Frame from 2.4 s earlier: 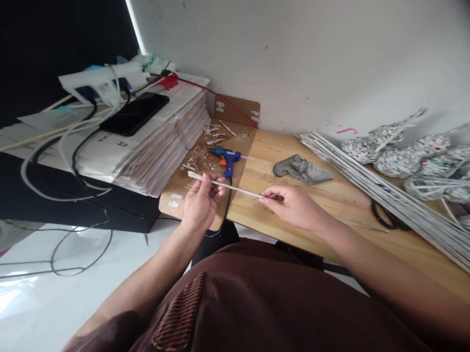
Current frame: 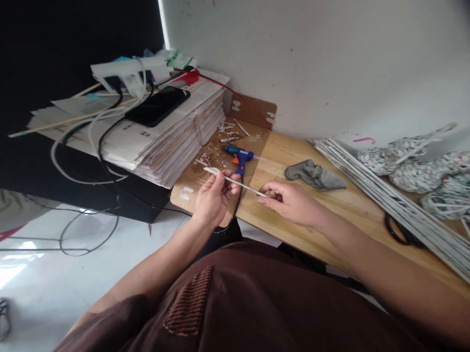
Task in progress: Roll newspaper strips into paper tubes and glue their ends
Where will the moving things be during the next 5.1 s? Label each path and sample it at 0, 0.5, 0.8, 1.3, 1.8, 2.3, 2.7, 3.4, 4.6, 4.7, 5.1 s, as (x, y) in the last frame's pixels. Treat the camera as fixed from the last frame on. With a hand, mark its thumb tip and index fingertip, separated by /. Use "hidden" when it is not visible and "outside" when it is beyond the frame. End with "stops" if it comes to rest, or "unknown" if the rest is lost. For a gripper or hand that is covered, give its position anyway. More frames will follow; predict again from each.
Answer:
white rolled paper tube: (253, 191) (258, 189) (261, 190) (253, 190) (247, 188) (248, 188) (257, 191) (250, 188) (265, 191) stops
left hand: (223, 170)/(230, 174) (223, 166)/(229, 170) (219, 167)/(226, 171) (223, 170)/(229, 174) (222, 171)/(228, 175) (225, 171)/(231, 175) (223, 169)/(229, 174) (228, 172)/(233, 176) (217, 166)/(223, 171) stops
right hand: (259, 197)/(260, 202) (270, 196)/(266, 205) (273, 198)/(271, 202) (258, 195)/(259, 201) (251, 189)/(253, 200) (251, 189)/(251, 201) (263, 197)/(261, 200) (253, 190)/(253, 201) (274, 203)/(275, 199) (282, 199)/(281, 198) (279, 200)/(280, 201)

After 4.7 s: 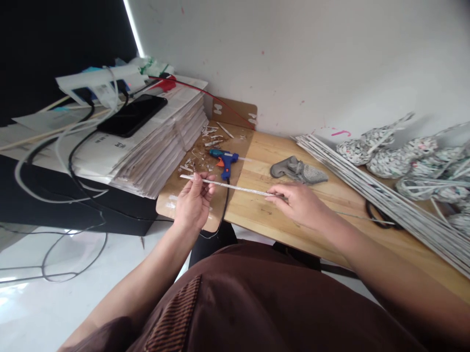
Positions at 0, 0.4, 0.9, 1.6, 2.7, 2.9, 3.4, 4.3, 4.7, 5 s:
white rolled paper tube: (251, 191) (251, 191) (249, 193) (244, 194) (230, 194) (227, 192) (223, 189) (225, 193) (220, 188) (220, 189)
left hand: (197, 172)/(205, 176) (196, 172)/(203, 177) (197, 174)/(203, 179) (199, 178)/(206, 182) (210, 179)/(218, 181) (213, 179)/(219, 180) (215, 181)/(222, 183) (217, 183)/(223, 183) (215, 179)/(220, 183) (209, 177)/(218, 183)
right hand: (266, 198)/(266, 197) (264, 199)/(266, 200) (261, 198)/(262, 203) (250, 200)/(253, 199) (235, 195)/(239, 209) (231, 195)/(237, 205) (224, 191)/(232, 204) (226, 193)/(230, 208) (227, 190)/(213, 182) (220, 191)/(213, 187)

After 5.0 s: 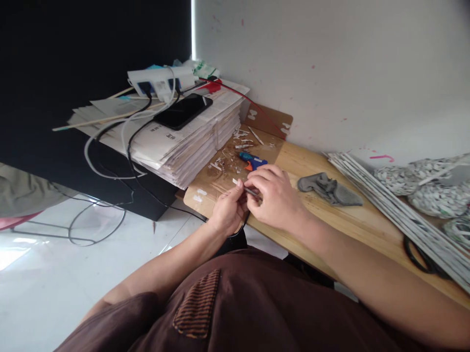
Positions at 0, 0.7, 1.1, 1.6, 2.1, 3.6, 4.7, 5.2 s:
white rolled paper tube: (252, 193) (244, 184) (272, 214) (276, 224) (280, 216) (279, 221) (275, 222) (276, 223)
blue hot glue gun: (254, 161) (254, 161) (254, 161) (254, 161) (253, 161) (294, 179) (289, 179) (287, 185)
left hand: (243, 179)/(250, 187) (255, 191)/(252, 186) (254, 191)/(245, 186) (250, 190)/(241, 188) (242, 185)/(242, 185) (253, 177)/(252, 173) (250, 177)/(247, 170) (249, 178)/(246, 173)
right hand: (252, 194)/(245, 189) (248, 184)/(247, 186) (246, 184)/(249, 191) (240, 185)/(249, 188) (252, 171)/(255, 178) (284, 195)/(273, 186) (279, 195)/(275, 194) (281, 198)/(278, 198)

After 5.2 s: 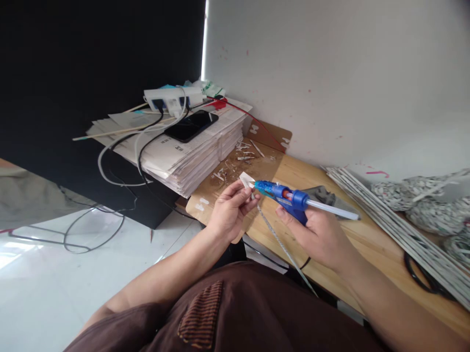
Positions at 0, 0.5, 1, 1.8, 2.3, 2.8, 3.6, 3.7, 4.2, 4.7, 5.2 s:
white rolled paper tube: (276, 235) (275, 235) (275, 234) (275, 236) (275, 236) (275, 237) (271, 235) (271, 234) (274, 228) (265, 207) (271, 213)
blue hot glue gun: (286, 198) (283, 202) (281, 204) (279, 207) (283, 207) (277, 210) (277, 172) (271, 170) (255, 172) stops
left hand: (251, 190)/(247, 184) (251, 191)/(246, 183) (252, 190)/(246, 183) (251, 192)/(245, 184) (251, 191)/(245, 185) (250, 193)/(245, 185) (242, 192)/(238, 189) (242, 192)/(239, 190) (243, 190)/(241, 189) (252, 194)/(252, 192) (254, 195)/(250, 196)
right hand: (280, 210)/(278, 209) (276, 213)/(280, 218) (276, 215)/(282, 216) (276, 218)/(281, 221) (279, 217)/(286, 221) (277, 224)/(284, 225) (275, 172)/(272, 188) (269, 170)/(266, 188) (256, 172)/(262, 183) (269, 213)/(270, 218) (268, 219)/(271, 218)

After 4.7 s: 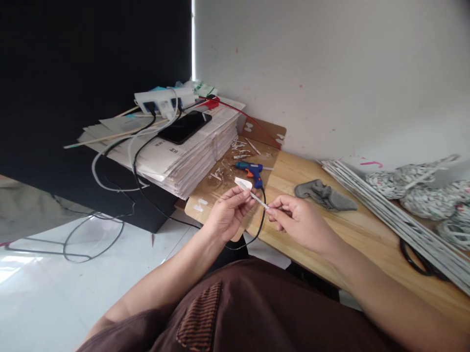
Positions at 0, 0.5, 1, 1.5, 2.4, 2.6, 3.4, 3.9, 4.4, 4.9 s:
white rolled paper tube: (262, 203) (268, 209) (267, 208) (267, 208) (264, 204) (265, 204) (267, 206) (270, 208) (275, 207) (268, 207)
left hand: (249, 192)/(248, 190) (251, 192)/(247, 193) (255, 193)/(250, 192) (254, 193)/(250, 192) (251, 189)/(248, 190) (251, 189)/(247, 190) (263, 198)/(260, 197) (265, 198)/(263, 198) (266, 198)/(263, 196) (261, 200)/(258, 198)
right hand: (267, 209)/(268, 214) (266, 215)/(269, 214) (270, 210)/(271, 223) (271, 208)/(271, 221) (270, 207)/(270, 219) (269, 206)/(273, 223) (268, 212)/(272, 217) (272, 205)/(278, 226) (277, 208)/(276, 225) (271, 210)/(274, 221)

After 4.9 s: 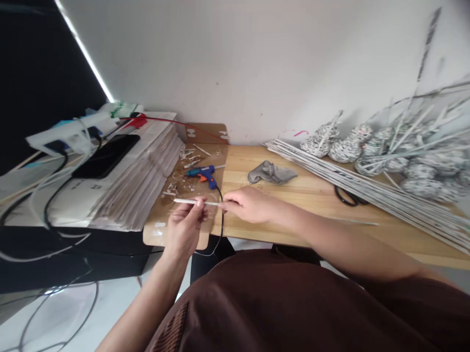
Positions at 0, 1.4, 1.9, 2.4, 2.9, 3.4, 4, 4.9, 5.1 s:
white rolled paper tube: (216, 204) (229, 205) (228, 202) (222, 207) (220, 209) (221, 203) (219, 207) (224, 208) (230, 199)
left hand: (204, 202)/(205, 199) (211, 201)/(212, 199) (205, 200)/(205, 199) (211, 205)/(210, 204) (213, 208)/(211, 203) (207, 206)/(203, 198) (214, 205)/(212, 205) (211, 206)/(210, 204) (153, 196)/(160, 201)
right hand: (218, 206)/(228, 215) (236, 207)/(243, 219) (232, 207)/(237, 208) (220, 210)/(228, 213) (221, 211)/(229, 222) (225, 206)/(232, 216) (221, 212)/(229, 212) (228, 210)/(234, 221) (236, 203)/(242, 213)

